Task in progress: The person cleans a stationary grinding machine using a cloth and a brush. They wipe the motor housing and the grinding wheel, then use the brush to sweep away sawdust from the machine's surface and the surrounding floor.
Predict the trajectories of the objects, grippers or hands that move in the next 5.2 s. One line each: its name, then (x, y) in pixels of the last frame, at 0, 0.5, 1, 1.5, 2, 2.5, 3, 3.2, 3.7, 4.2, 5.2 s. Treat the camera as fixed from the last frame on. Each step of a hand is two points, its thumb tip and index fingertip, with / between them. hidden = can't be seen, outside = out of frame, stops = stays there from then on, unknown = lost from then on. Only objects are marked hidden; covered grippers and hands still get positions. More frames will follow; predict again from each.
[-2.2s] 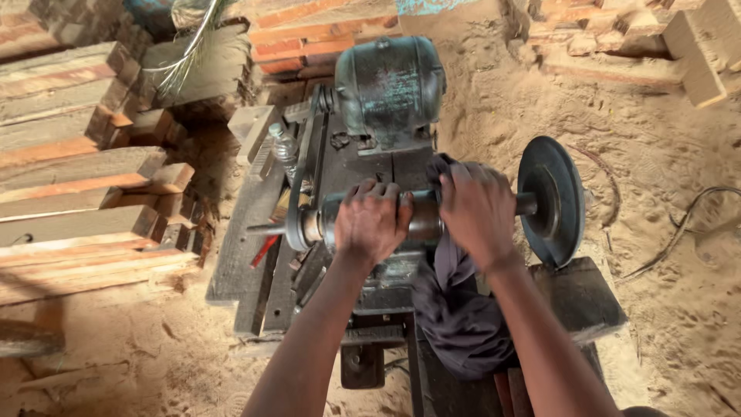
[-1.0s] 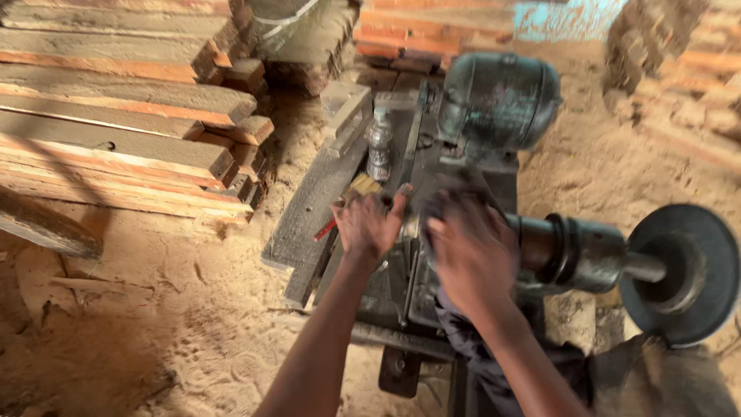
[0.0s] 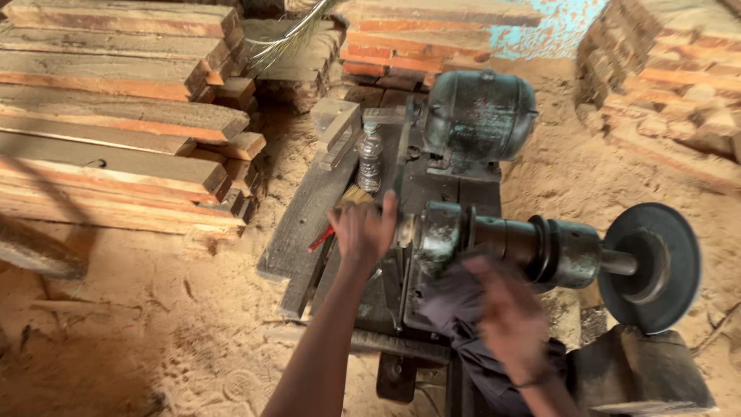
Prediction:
dark purple cloth: (465, 319) (493, 324) (517, 344) (514, 312) (526, 309) (517, 306) (474, 326) (492, 329) outside outside (599, 405)
left hand: (388, 189)/(375, 225) (377, 196)/(365, 213) (532, 226)/(515, 215) (515, 219)/(503, 210) (523, 207)/(500, 234) (513, 204)/(491, 225) (511, 214)/(489, 223) (529, 210)/(512, 200) (506, 328)/(521, 321) (455, 335)/(486, 328) outside/(537, 389)
right hand: (465, 263)/(460, 243) (462, 202)/(486, 225) (567, 247)/(564, 231) (503, 202)/(519, 219) (558, 259)/(591, 239) (562, 287)/(612, 257) (525, 296)/(525, 286) (533, 320)/(533, 302) (527, 371)/(521, 316) (528, 367)/(510, 351) outside/(681, 316)

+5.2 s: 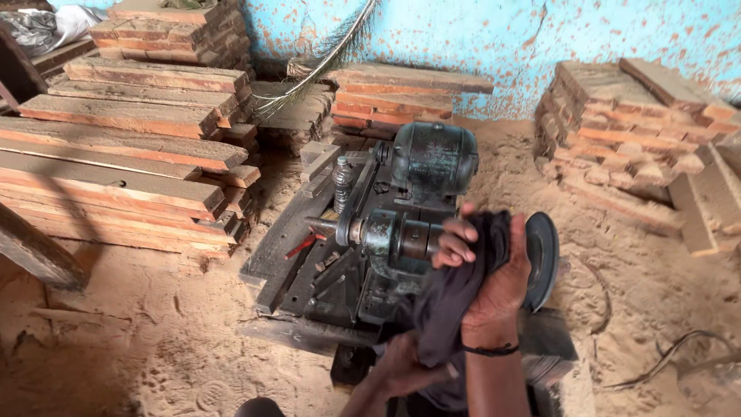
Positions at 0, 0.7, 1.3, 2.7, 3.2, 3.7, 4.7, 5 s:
dark purple cloth: (452, 301) (437, 321) (399, 304) (399, 302) (399, 304) (449, 332) stops
red-handled paintbrush: (310, 239) (310, 239) (310, 239) (310, 239) (283, 231) (372, 238) (474, 273) (513, 277)
left hand: (455, 354)/(440, 329) (459, 339)/(467, 327) (380, 290)/(383, 298) (303, 242)/(286, 239) (285, 261)/(293, 269) (377, 298)/(377, 305) (401, 243)/(408, 246) (427, 279)/(417, 274)
right hand: (519, 224)/(475, 222) (452, 280)/(437, 279) (435, 357)/(414, 342) (410, 317)/(419, 323) (414, 321)/(421, 324) (366, 274)/(378, 232) (498, 281)/(488, 268) (521, 286)/(516, 274)

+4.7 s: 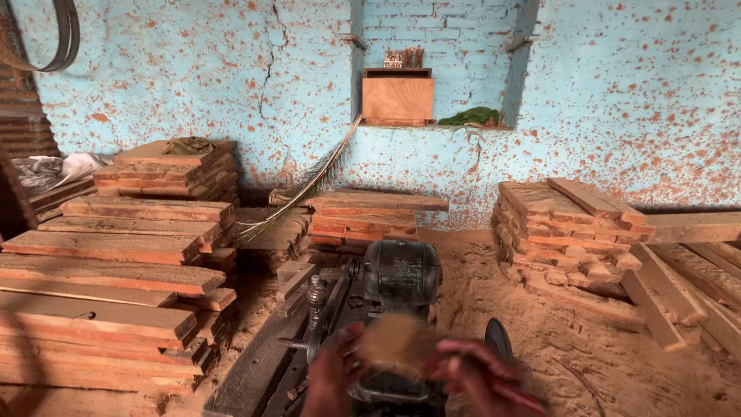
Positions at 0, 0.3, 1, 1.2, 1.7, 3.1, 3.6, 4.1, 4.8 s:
dark purple cloth: (396, 407) (396, 407) (396, 407) (396, 407) (396, 407) (262, 353) (264, 366) (261, 394) outside
red-handled paintbrush: (434, 357) (467, 357) (479, 338) (424, 325) (432, 343) (400, 403) (383, 409) outside (315, 400)
left hand: (361, 330)/(369, 333) (388, 365)/(380, 361) (351, 292)/(386, 296) (405, 315)/(411, 305) (383, 290)/(404, 296) (229, 368)/(240, 360) (244, 379)/(252, 373) outside/(244, 409) outside
right hand: (453, 361)/(444, 350) (472, 364)/(468, 353) (469, 341)/(467, 336) (461, 331)/(443, 322) (464, 348)/(460, 340) (401, 403)/(401, 396) (385, 412)/(380, 406) outside (329, 400)/(324, 399)

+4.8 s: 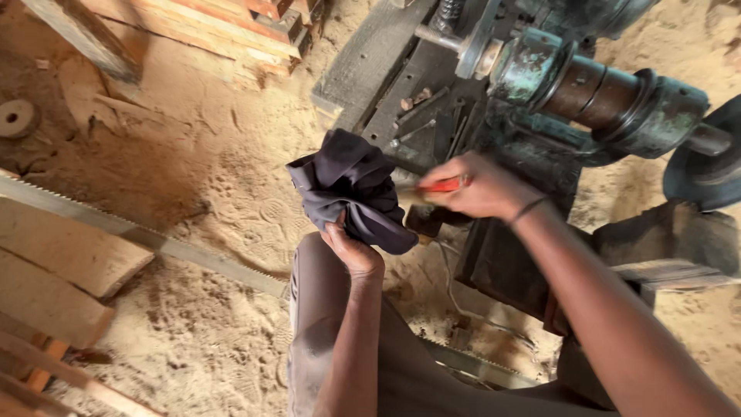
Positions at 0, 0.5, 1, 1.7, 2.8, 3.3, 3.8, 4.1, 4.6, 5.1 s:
dark purple cloth: (351, 191) (363, 202) (416, 206) (499, 213) (569, 245) stops
red-handled paintbrush: (428, 189) (456, 214) (539, 261) (645, 292) outside outside outside outside outside (664, 211)
left hand: (331, 220)/(333, 207) (342, 227)/(346, 216) (395, 224)/(394, 217) (483, 221)/(460, 195) (681, 190)/outside (705, 201)/(728, 123) (686, 196)/(681, 142) (673, 197)/(681, 134) (680, 192)/(689, 133) (690, 194)/(700, 131)
right hand: (449, 196)/(442, 192) (462, 221)/(470, 218) (552, 263)/(543, 258) (644, 293)/(644, 283) outside outside outside outside outside (695, 200)/(691, 209)

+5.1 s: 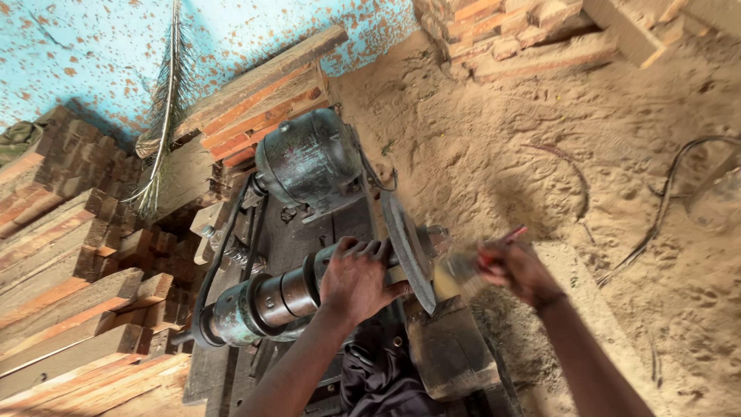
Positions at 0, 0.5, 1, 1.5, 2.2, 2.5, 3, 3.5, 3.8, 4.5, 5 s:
red-handled paintbrush: (469, 264) (486, 289) (449, 208) (478, 178) (447, 164) (482, 313) (353, 243) (297, 377) (253, 310) (226, 415) (237, 382)
left hand: (412, 288)/(385, 240) (416, 288)/(386, 237) (418, 291)/(389, 233) (414, 285)/(387, 231) (422, 288)/(393, 230) (417, 281)/(392, 229) (285, 273)/(266, 249) (274, 303)/(276, 274) (217, 305)/(212, 276) (230, 289)/(229, 275) (233, 299)/(246, 313)
right hand: (479, 239)/(482, 248) (495, 289)/(484, 280) (469, 195)/(464, 199) (495, 164)/(497, 162) (460, 151)/(459, 145) (519, 295)/(513, 284) (350, 252)/(351, 238) (289, 359)/(293, 352) (250, 340)/(261, 325) outside/(221, 408) (226, 369)/(241, 363)

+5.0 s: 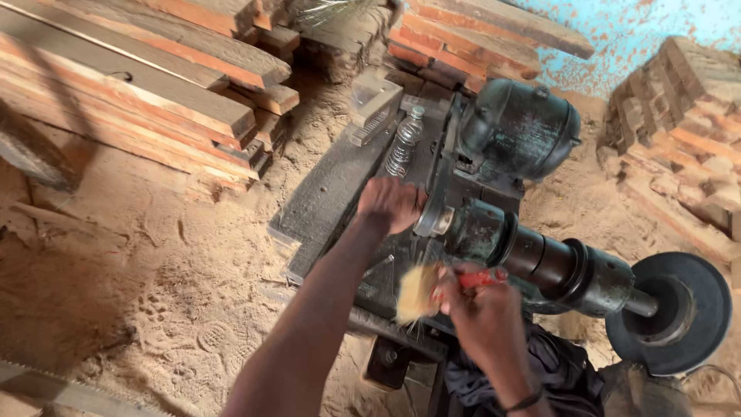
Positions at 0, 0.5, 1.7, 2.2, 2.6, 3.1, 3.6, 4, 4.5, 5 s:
red-handled paintbrush: (440, 286) (438, 268) (410, 304) (413, 286) (427, 249) (459, 204) (409, 303) (479, 170) (481, 169) (432, 278)
dark grinding wheel: (668, 313) (668, 313) (668, 313) (673, 317) (660, 317) (661, 322) (681, 332) (693, 329) (674, 322) (682, 329)
left hand: (422, 194)/(405, 209) (415, 200)/(411, 198) (427, 300)/(427, 318) (421, 288)/(405, 292) (426, 266)/(410, 265) (456, 228)/(439, 233) (419, 308)/(428, 279) (471, 200)/(456, 194) (473, 205)/(466, 214) (430, 305)/(423, 294)
right hand: (448, 270)/(445, 271) (435, 287)/(434, 274) (564, 336)/(555, 327) (708, 329)/(711, 338) (687, 264)/(686, 271) (720, 274)/(707, 263) (735, 302)/(722, 289) (724, 361)/(728, 344) (704, 292)/(712, 282) (732, 291)/outside

